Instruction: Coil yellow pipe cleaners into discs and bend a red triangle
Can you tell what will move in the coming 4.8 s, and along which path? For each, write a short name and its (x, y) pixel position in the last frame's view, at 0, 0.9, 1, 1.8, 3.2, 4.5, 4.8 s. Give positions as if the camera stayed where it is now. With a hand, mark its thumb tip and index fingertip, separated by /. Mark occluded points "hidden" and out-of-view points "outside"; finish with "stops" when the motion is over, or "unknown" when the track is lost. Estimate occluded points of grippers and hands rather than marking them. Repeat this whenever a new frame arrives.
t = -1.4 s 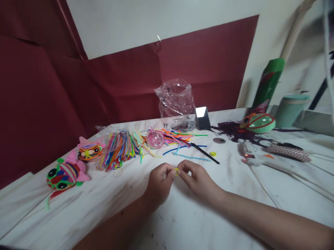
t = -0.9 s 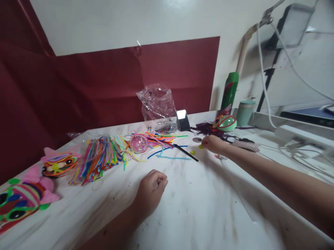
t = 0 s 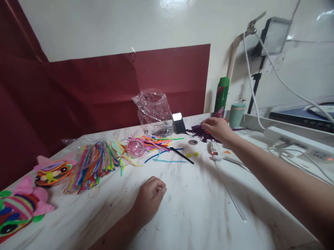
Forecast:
yellow coiled pipe cleaner disc: (196, 154) (197, 152) (198, 151) (162, 182) (181, 150) hidden (184, 160)
left hand: (162, 188)/(165, 193) (163, 187)/(165, 192) (163, 187)/(165, 192) (159, 181)/(158, 186) (161, 180)/(161, 185) (163, 185)/(162, 191) (166, 186)/(165, 190)
right hand: (203, 126)/(200, 127) (198, 155)/(197, 156) (198, 156)/(197, 157) (165, 184)/(165, 185) (182, 152)/(183, 155) (192, 154)/(192, 151) (183, 162)/(185, 163)

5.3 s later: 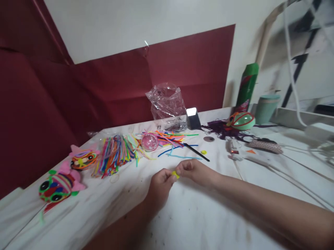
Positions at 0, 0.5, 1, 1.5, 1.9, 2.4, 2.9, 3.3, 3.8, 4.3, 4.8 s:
yellow coiled pipe cleaner disc: (175, 174) (175, 173) (175, 176) (180, 170) (184, 151) (184, 156) (183, 157) (183, 157) (184, 158) (183, 159) (178, 158)
left hand: (174, 177)/(172, 181) (174, 177)/(173, 181) (173, 177)/(171, 181) (179, 171)/(178, 175) (182, 152)/(181, 153) (182, 155)/(181, 157) (181, 157)/(180, 160) (182, 156)/(180, 159) (182, 159)/(182, 160) (181, 159)/(181, 161) (177, 157)/(176, 159)
right hand: (174, 173)/(178, 177) (175, 175)/(178, 179) (178, 177)/(178, 181) (186, 171)/(185, 174) (186, 152)/(186, 155) (184, 157)/(186, 162) (183, 157)/(185, 161) (185, 156)/(186, 160) (185, 159)/(187, 162) (184, 160)/(186, 163) (191, 146)/(189, 146)

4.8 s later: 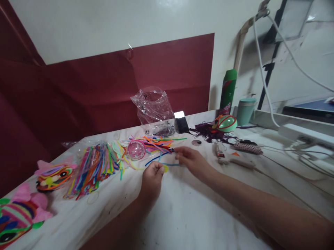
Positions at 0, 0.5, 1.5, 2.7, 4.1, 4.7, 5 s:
yellow coiled pipe cleaner disc: (165, 169) (170, 171) (172, 173) (172, 172) (169, 169) (171, 166) (168, 168)
left hand: (164, 168)/(163, 169) (168, 170)/(166, 173) (170, 169)/(169, 173) (167, 172)/(167, 176) (166, 168)/(165, 172) (171, 169)/(168, 173) (170, 171)/(169, 175)
right hand: (177, 155)/(176, 155) (171, 170)/(171, 174) (174, 171)/(175, 174) (171, 173)/(174, 176) (170, 169)/(172, 172) stops

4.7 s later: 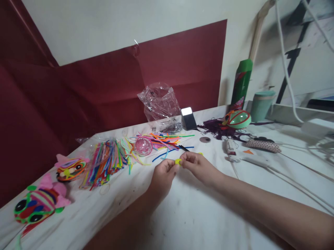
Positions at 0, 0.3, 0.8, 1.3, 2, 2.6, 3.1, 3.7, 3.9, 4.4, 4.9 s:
yellow coiled pipe cleaner disc: (178, 162) (175, 164) (178, 166) (180, 162) (206, 154) (206, 154) (203, 153) (174, 178) (173, 178) (188, 152) (205, 155)
left hand: (178, 166)/(176, 169) (177, 167)/(176, 170) (175, 165)/(173, 170) (176, 164)/(176, 168) (174, 165)/(174, 168) (180, 187)/(180, 190) (177, 184)/(176, 187) (174, 183)/(173, 187) (174, 184)/(173, 188) (173, 181)/(174, 183) (176, 184)/(176, 189)
right hand: (179, 163)/(183, 166) (177, 164)/(181, 167) (177, 164)/(180, 168) (183, 156)/(185, 161) (221, 121)/(217, 122) (210, 150)/(210, 154) (203, 156)/(204, 158) (175, 173)/(177, 183) (175, 178)/(179, 184) (190, 158)/(192, 163) (214, 132)/(213, 134)

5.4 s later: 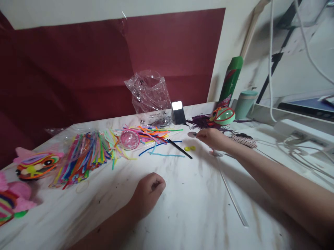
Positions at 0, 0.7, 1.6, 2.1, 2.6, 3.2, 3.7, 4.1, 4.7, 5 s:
pink and clear plastic dome shells: (129, 139) (129, 139) (135, 138) (143, 161) (149, 167) (146, 165) (148, 161) (151, 168) stops
left hand: (163, 184)/(163, 189) (167, 191)/(168, 194) (129, 158)/(128, 156) (141, 172)/(132, 149) (147, 181)/(143, 152) (139, 167)/(140, 151) (144, 178)/(141, 149) (148, 172)/(144, 155) (151, 173)/(144, 158) (150, 174)/(145, 158)
right hand: (198, 137)/(195, 139) (174, 137)/(175, 139) (137, 130)/(134, 134) (151, 163)/(149, 145) (150, 182)/(153, 154) (155, 170)/(152, 154) (155, 171)/(155, 145) (159, 180)/(152, 152) (161, 183)/(149, 156) (163, 180)/(150, 154)

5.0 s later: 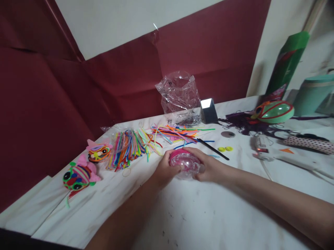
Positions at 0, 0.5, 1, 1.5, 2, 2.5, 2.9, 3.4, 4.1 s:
pink and clear plastic dome shells: (185, 163) (185, 164) (186, 164) (187, 163) (184, 162) (169, 146) (158, 137) stops
left hand: (183, 166)/(178, 152) (185, 166)/(177, 153) (186, 166)/(177, 153) (191, 180)/(179, 149) (187, 169)/(177, 149) (169, 152)/(162, 147) (166, 152)/(160, 147) (166, 153)/(159, 146) (164, 150)/(163, 154)
right hand: (197, 175)/(182, 149) (196, 175)/(182, 150) (194, 177)/(182, 151) (190, 179)/(183, 149) (189, 173)/(187, 148) unknown

